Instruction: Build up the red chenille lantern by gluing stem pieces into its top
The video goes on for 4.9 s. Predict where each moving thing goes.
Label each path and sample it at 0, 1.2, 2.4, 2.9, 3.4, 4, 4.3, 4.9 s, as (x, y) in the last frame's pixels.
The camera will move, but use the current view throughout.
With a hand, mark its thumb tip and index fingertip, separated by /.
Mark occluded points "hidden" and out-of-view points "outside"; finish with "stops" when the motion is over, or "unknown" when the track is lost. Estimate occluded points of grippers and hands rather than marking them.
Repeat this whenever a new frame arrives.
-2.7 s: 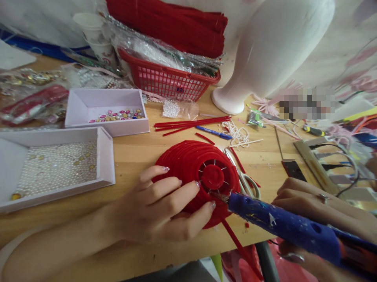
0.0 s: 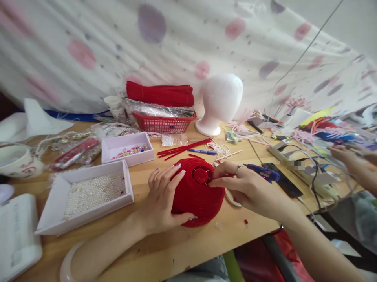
red chenille lantern: (196, 190) (200, 190) (199, 189) (199, 190) (203, 196) (204, 198) (205, 197) (204, 194)
long red chenille stem: (217, 179) (217, 181) (217, 181) (218, 181) (221, 183) stops
left hand: (191, 208)/(186, 174) (188, 199)/(196, 187) (183, 199)/(190, 184) (170, 190)/(169, 197) (168, 183)/(169, 188) (190, 181)/(187, 159) (192, 183)/(190, 161) (196, 183)/(191, 162)

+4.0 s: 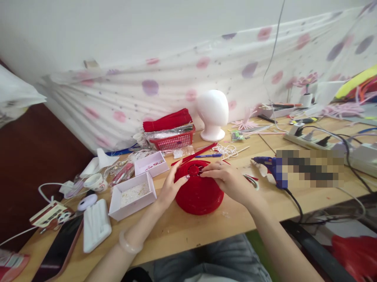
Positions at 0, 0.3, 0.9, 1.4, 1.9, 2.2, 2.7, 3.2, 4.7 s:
red chenille lantern: (199, 186) (200, 186) (198, 183) (197, 178) (195, 175) (195, 174) (195, 175) (196, 178) (199, 186)
left hand: (187, 175)/(185, 162) (189, 176)/(188, 162) (192, 176)/(189, 163) (193, 176)/(189, 163) (192, 177)/(189, 162) (192, 179)/(189, 163) (196, 182)/(189, 163) (195, 178)/(189, 162) (190, 185)/(194, 177)
right hand: (216, 174)/(199, 177) (216, 175)/(199, 178) (215, 174)/(200, 177) (217, 176)/(201, 176) (212, 172)/(201, 175) (212, 172)/(201, 175) (216, 174)/(204, 175) (211, 167)/(202, 175) (209, 170)/(201, 177)

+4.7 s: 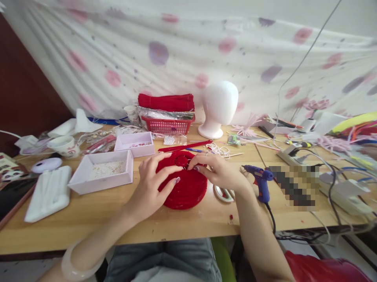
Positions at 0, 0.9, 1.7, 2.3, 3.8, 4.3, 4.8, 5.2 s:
blue hot glue gun: (260, 176) (260, 176) (260, 176) (260, 176) (260, 176) (243, 175) (210, 173) (201, 172)
red chenille lantern: (183, 179) (189, 184) (190, 185) (191, 181) (175, 173) stops
long red chenille stem: hidden hidden hidden hidden (184, 197) (176, 193) (180, 199) (180, 197)
left hand: (173, 175)/(180, 168) (177, 183)/(184, 175) (189, 192)/(180, 172) (187, 195)/(173, 173) (174, 189)/(181, 182) (172, 188)/(176, 182) (172, 190)/(176, 182) (170, 191)/(176, 181)

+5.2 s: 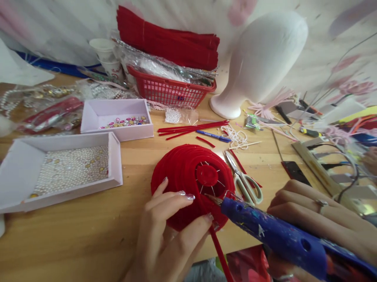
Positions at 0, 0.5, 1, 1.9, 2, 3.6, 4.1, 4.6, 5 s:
blue hot glue gun: (295, 243) (289, 240) (285, 240) (313, 249) (315, 247) (322, 230) (304, 174) (299, 181) (299, 181)
red chenille lantern: (193, 187) (193, 187) (192, 187) (192, 189) (192, 189) (191, 188) (195, 188) (198, 191) (194, 196)
long red chenille stem: (219, 249) (220, 248) (223, 250) (226, 257) (226, 256) (224, 253) (226, 256) (244, 255) (265, 230)
left hand: (191, 217)/(207, 215) (191, 217)/(206, 216) (189, 217)/(206, 215) (196, 221)/(207, 217) (195, 220)/(207, 216) (194, 219)/(206, 218) (191, 215)/(207, 215) (198, 213)/(214, 215) (201, 216)/(204, 206)
right hand: (269, 253)/(276, 234) (258, 249)/(271, 232) (256, 242)/(267, 231) (286, 261)/(290, 255) (286, 257)/(292, 253) (286, 228)/(280, 222) (288, 166)/(282, 175) outside/(261, 207) (250, 226)/(233, 215)

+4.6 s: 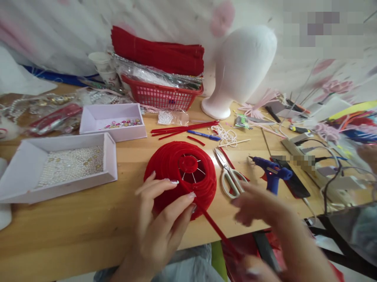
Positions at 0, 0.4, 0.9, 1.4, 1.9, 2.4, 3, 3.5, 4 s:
long red chenille stem: (216, 227) (231, 203) (216, 178) (218, 170) (225, 165) (220, 167) (223, 170) (214, 170) hidden
left hand: (181, 198)/(192, 196) (182, 199)/(181, 187) (178, 193)/(175, 167) (175, 195)/(176, 175) (173, 197)/(184, 183) (176, 199)/(184, 185) (189, 205)/(185, 180) (192, 205)/(186, 182) (187, 205)/(183, 181)
right hand: (233, 254)/(232, 188) (220, 203)/(207, 195) (223, 169)/(201, 177) (221, 169)/(201, 179) (222, 174)/(201, 179) (220, 170)/(202, 178) (220, 172)/(202, 183) (216, 172)/(201, 174) unknown

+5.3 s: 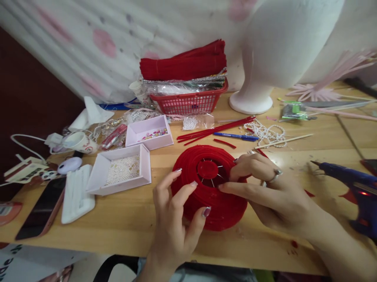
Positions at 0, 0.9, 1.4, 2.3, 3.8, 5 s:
red chenille lantern: (208, 186) (209, 189) (206, 192) (210, 193) (191, 198) (197, 197)
long red chenille stem: (239, 181) (235, 178) (235, 175) hidden hidden (225, 258)
left hand: (198, 203)/(193, 183) (194, 208)/(194, 185) (192, 208)/(191, 185) (193, 207)/(192, 187) (171, 222)/(166, 169) (185, 214)/(180, 180)
right hand: (242, 186)/(220, 188) (236, 177)/(231, 179) (236, 178)/(240, 180) (228, 151)/(230, 141) (228, 197)/(220, 180) (240, 248)/(232, 238)

